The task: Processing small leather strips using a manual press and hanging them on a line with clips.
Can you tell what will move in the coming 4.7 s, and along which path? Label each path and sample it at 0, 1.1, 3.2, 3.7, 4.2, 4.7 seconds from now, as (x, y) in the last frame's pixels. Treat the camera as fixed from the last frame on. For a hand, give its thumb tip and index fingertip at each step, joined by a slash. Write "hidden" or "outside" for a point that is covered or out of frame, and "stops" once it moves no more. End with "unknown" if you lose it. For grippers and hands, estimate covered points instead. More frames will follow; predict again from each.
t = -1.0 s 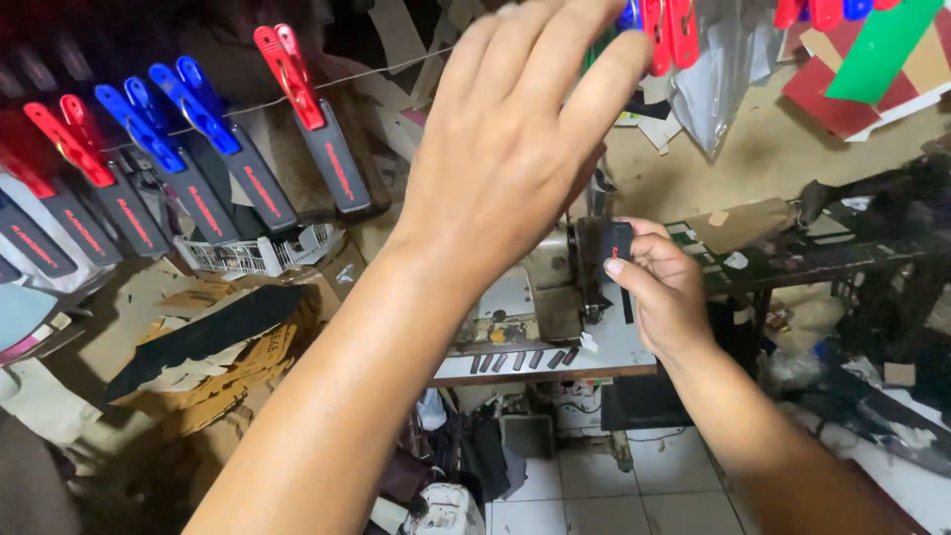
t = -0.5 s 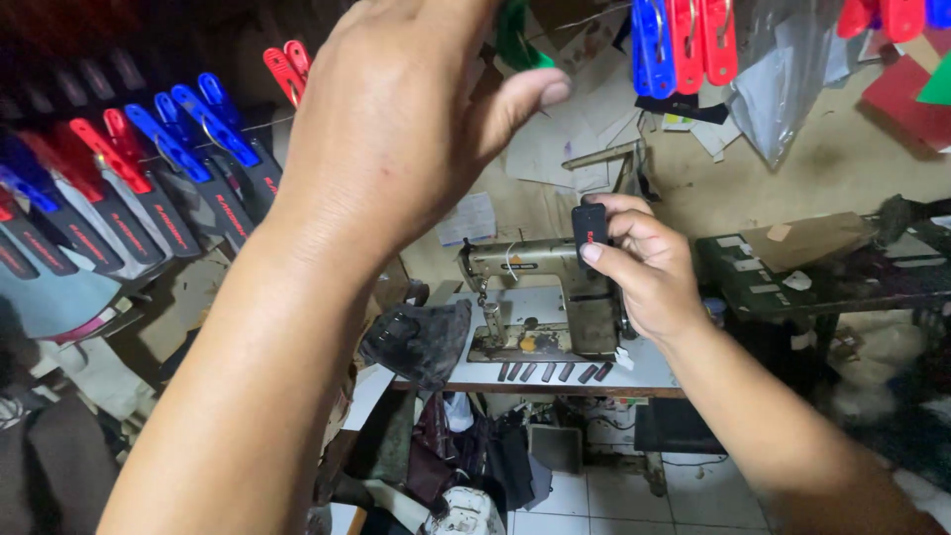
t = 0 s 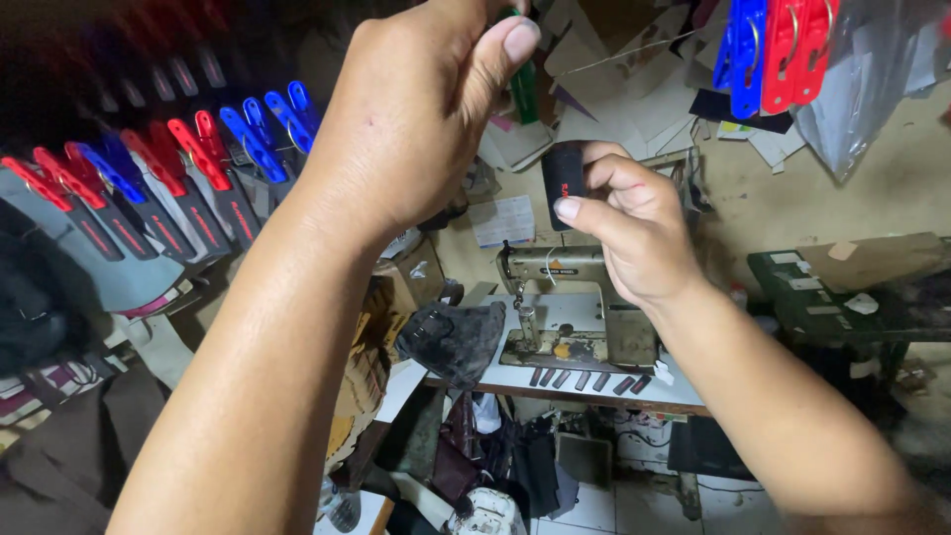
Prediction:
black leather strip with red logo: (565, 187) (558, 158) (492, 157) (495, 151) (490, 163) (490, 163)
green plastic clip: (522, 77) (545, 92) (465, 81) stops
left hand: (527, 29)/(492, 73) (550, 37)/(547, 56) (368, 48)/(346, 46) (397, 72)/(351, 50) (371, 105)/(342, 66) (397, 415)/(377, 369)
right hand: (561, 207)/(578, 206) (544, 177)/(567, 171) (493, 168)/(515, 173) (505, 170)/(514, 156) (606, 184)/(616, 117) (752, 133)/(733, 71)

